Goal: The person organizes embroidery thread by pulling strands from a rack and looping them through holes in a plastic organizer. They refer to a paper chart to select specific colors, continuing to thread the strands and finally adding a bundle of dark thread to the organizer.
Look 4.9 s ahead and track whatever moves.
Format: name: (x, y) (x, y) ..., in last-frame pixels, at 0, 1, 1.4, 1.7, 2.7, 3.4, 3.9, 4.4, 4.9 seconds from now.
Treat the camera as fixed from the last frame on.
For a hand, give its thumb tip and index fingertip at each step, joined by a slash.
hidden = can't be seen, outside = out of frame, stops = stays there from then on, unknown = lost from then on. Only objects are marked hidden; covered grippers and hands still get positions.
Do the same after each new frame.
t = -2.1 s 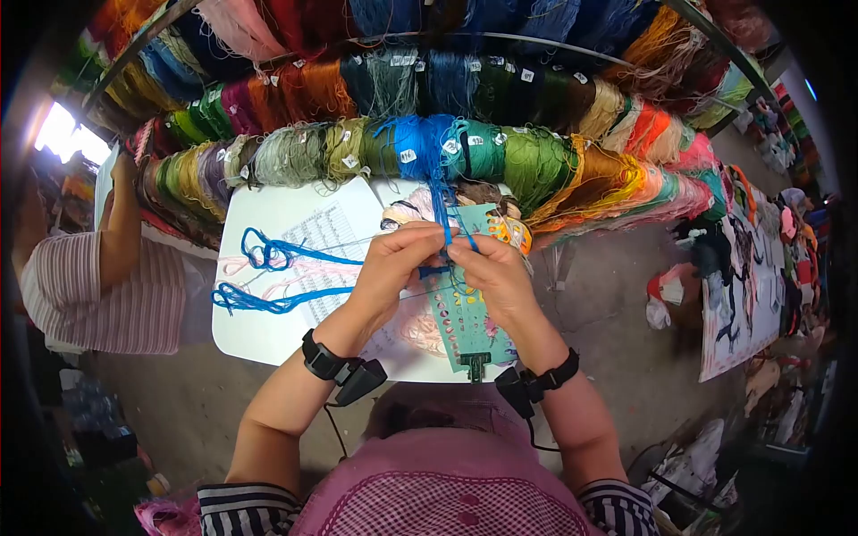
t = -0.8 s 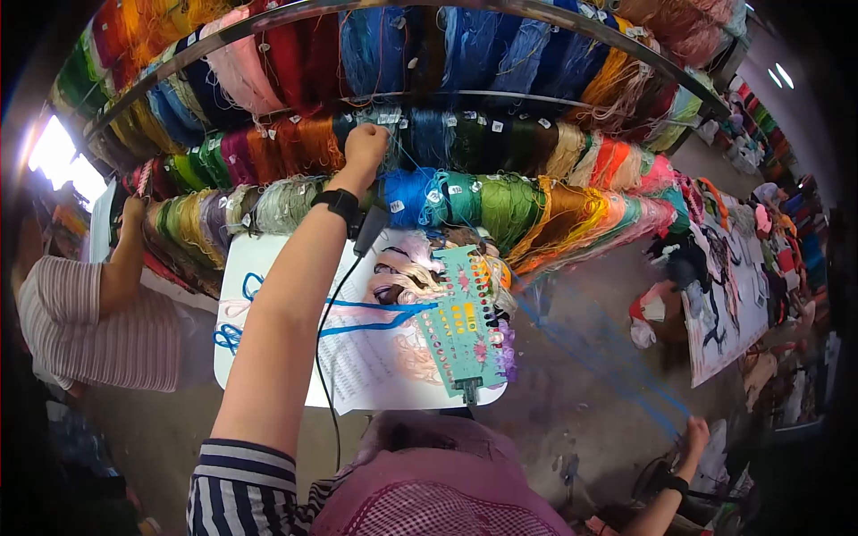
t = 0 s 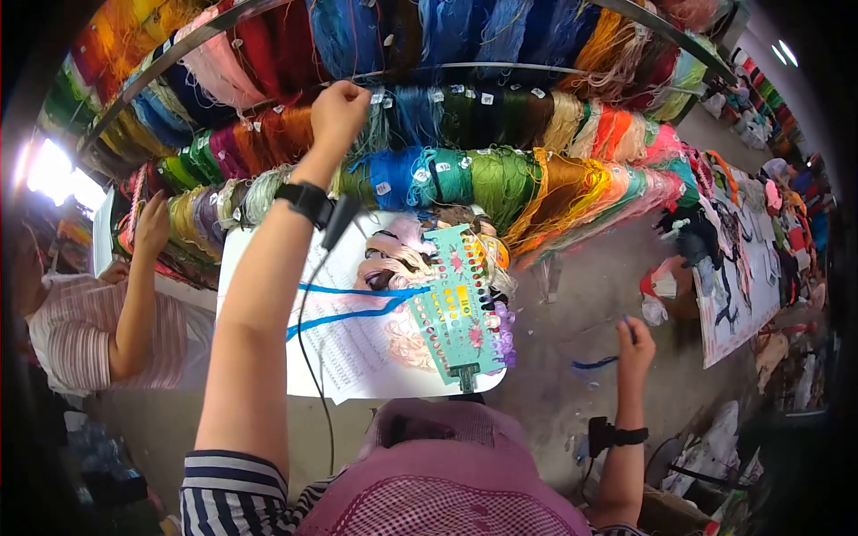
teal plastic thread organizer: (459, 306) (459, 306) (459, 306) (449, 317) (458, 314) (462, 319) (450, 321) stops
blue embroidery thread strand: (601, 359) (460, 298) (455, 295) (451, 303) (289, 288) stops
left hand: (365, 94)/(362, 100) (443, 291)/(449, 294) (424, 294)/(431, 291) (456, 309)/(463, 308) (313, 379)/(304, 362) (313, 393)/(303, 368) (373, 273)/(377, 269) (370, 192)/(369, 188) (372, 187)/(369, 191)
right hand: (623, 325)/(626, 321) (453, 308)/(459, 293) (453, 306)/(463, 290) (451, 310)/(460, 281) (465, 319)/(479, 291) (461, 331)/(458, 311) (443, 245)/(441, 221) (406, 190)/(396, 176) (409, 197)/(390, 181)

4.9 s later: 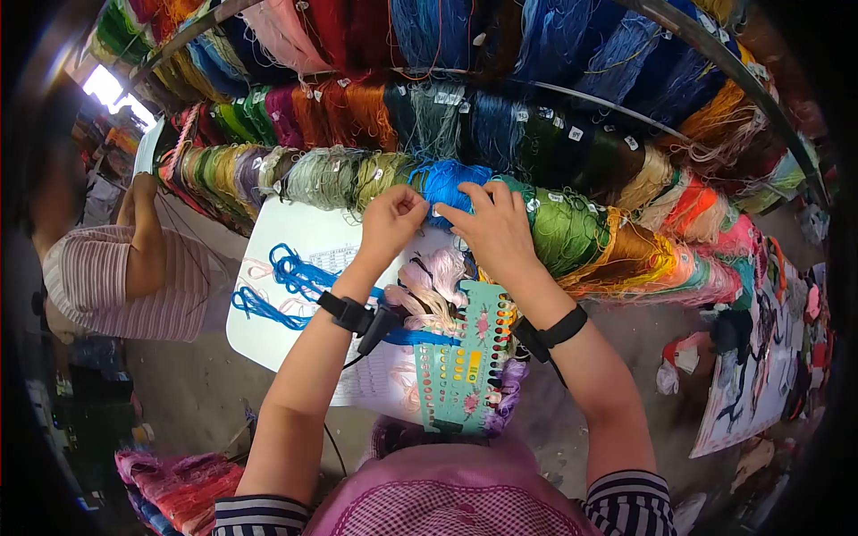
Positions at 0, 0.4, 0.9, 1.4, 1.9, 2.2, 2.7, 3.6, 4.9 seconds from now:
blue embroidery thread strand: hidden hidden (426, 197) (401, 235) (255, 345) (237, 339) (362, 216) (364, 234) (348, 260)
left hand: (424, 204)/(420, 207) (419, 214)/(416, 216) (423, 209)/(413, 210) (388, 246)/(390, 258) (189, 408)/(192, 415) (292, 303)/(302, 302) (418, 205)/(412, 204) (430, 220)/(417, 218) (422, 221)/(424, 232)
right hand: (461, 229)/(445, 207) (450, 219)/(435, 187) (440, 216)/(434, 176) (438, 209)/(435, 175) (437, 210)/(433, 175) (437, 207)/(432, 173) (443, 205)/(439, 173) (441, 204)/(434, 172) (437, 202)/(435, 169)

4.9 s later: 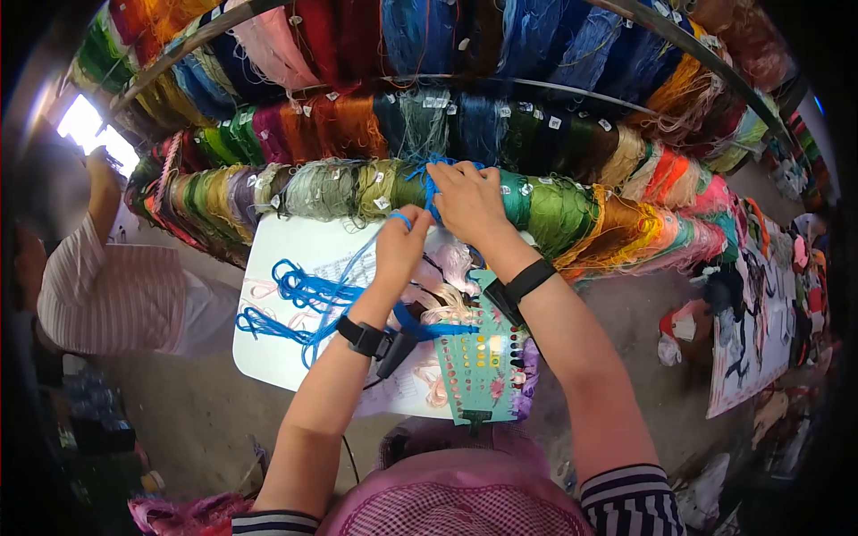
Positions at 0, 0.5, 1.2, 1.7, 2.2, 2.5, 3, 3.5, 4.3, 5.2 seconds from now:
blue embroidery thread strand: (359, 261) (336, 335) (224, 468) (296, 448) (335, 458) (341, 453) (350, 452) (450, 442) (412, 350) (424, 353)
left hand: (427, 215)/(429, 226) (299, 409)/(304, 416) (249, 459)/(262, 439) (292, 431)/(314, 434) (324, 432)/(355, 436) (326, 426)/(343, 441) (346, 434)/(374, 430) (170, 364)/(171, 376) (429, 349)/(438, 360) (399, 340)/(408, 342)
right hand: (439, 196)/(435, 166) (437, 195)/(434, 171) (306, 337)/(307, 329) (338, 445)/(335, 434) (366, 448)/(363, 440) (376, 444)/(373, 437) (375, 448)/(373, 443) (737, 346)/(734, 352) (456, 343)/(459, 338) (447, 363)/(463, 333)

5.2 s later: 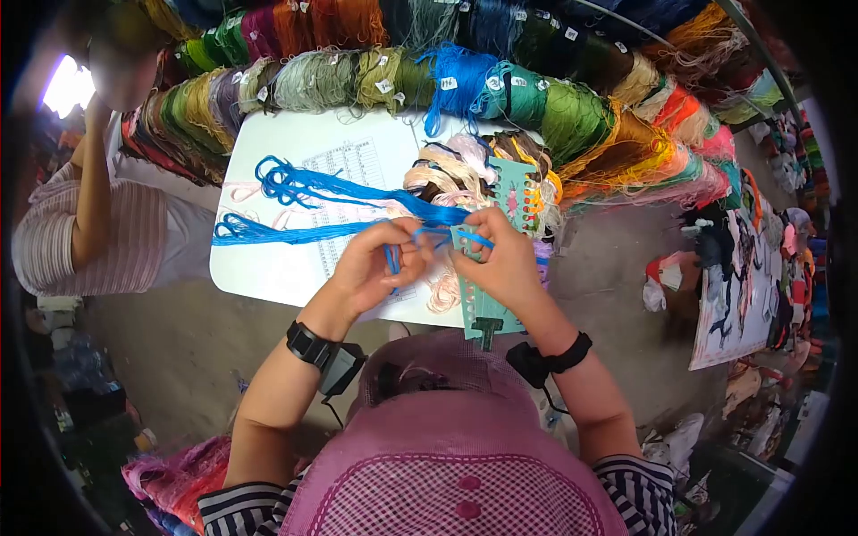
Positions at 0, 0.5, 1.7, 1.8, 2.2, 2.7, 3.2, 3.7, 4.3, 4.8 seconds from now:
blue embroidery thread strand: (436, 239) (345, 244) (307, 238) stops
blue embroidery thread strand: hidden hidden (249, 450) (251, 449) (261, 431) (247, 446) (250, 451) (568, 436) (539, 253) (506, 238)
left hand: (406, 223)/(416, 225) (250, 240)/(237, 263) (288, 326)/(323, 330) (284, 319)/(322, 325) (293, 317)/(340, 309) (282, 328)/(333, 320) (284, 318)/(326, 321) (150, 312)/(153, 320) (419, 239)/(436, 247) (469, 238)/(472, 248)
right hand: (455, 258)/(474, 224) (456, 256)/(476, 219) (343, 354)/(336, 341) (345, 353)/(338, 339) (335, 351)/(332, 337) (340, 355)/(340, 345) (362, 351)/(355, 339) (726, 306)/(724, 308) (559, 247)/(559, 239) (479, 243)/(491, 234)

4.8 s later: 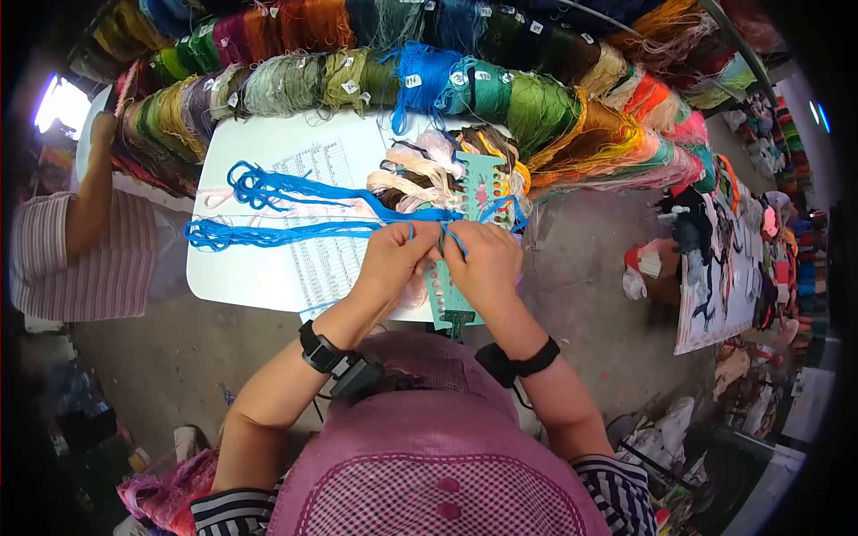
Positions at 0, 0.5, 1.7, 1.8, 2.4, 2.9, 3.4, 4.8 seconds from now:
blue embroidery thread strand: (469, 225) (467, 232) (412, 225) (370, 239) (264, 235) stops
blue embroidery thread strand: hidden hidden hidden hidden hidden (349, 282) (602, 289) (430, 156)
left hand: (436, 231)/(440, 241) (447, 231)/(446, 241) (416, 237)/(412, 244) (340, 228)/(336, 254) (164, 276)/(218, 255) (302, 278)/(394, 256) (385, 153)/(391, 156) (421, 142)/(433, 147)
right hand: (447, 235)/(458, 225) (449, 251)/(470, 227) (448, 250)/(442, 217) (447, 248)/(440, 217) (439, 245)/(441, 214) (370, 302)/(366, 292) (714, 311)/(711, 313) (443, 153)/(431, 155)

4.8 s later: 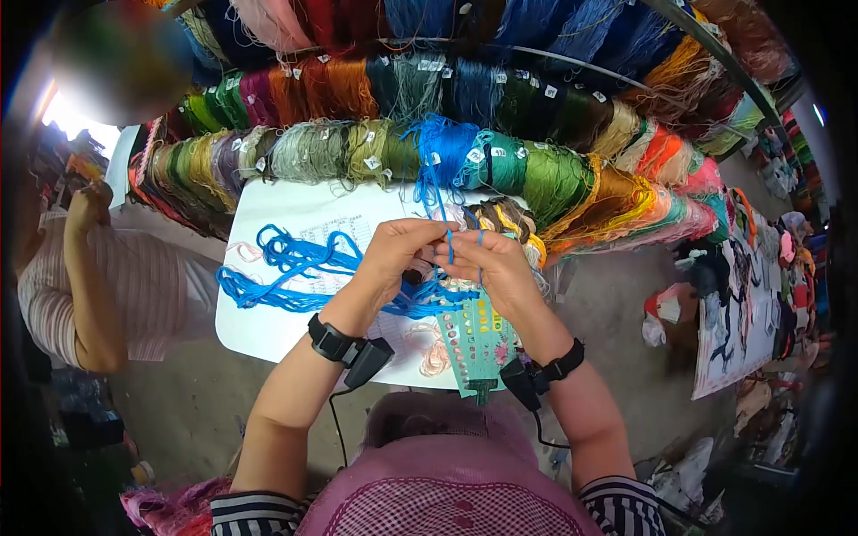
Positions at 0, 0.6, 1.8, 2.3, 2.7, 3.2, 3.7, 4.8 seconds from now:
blue embroidery thread strand: (446, 241) (443, 236) (453, 226) (463, 220) (521, 259) (635, 451) (490, 302) (484, 314)
left hand: (439, 228)/(450, 231) (427, 221)/(440, 225) (404, 204)/(402, 199) (438, 199)/(434, 198) (461, 302)/(461, 297) (414, 252)/(424, 250) (467, 309)/(475, 305) (480, 317)/(486, 316)
right hand: (458, 240)/(448, 240) (462, 235)/(452, 237) (470, 238)/(459, 237) (482, 233)/(472, 232) (570, 302)/(566, 305) (716, 433)/(711, 436) (499, 309)/(498, 303) (484, 323)/(504, 293)

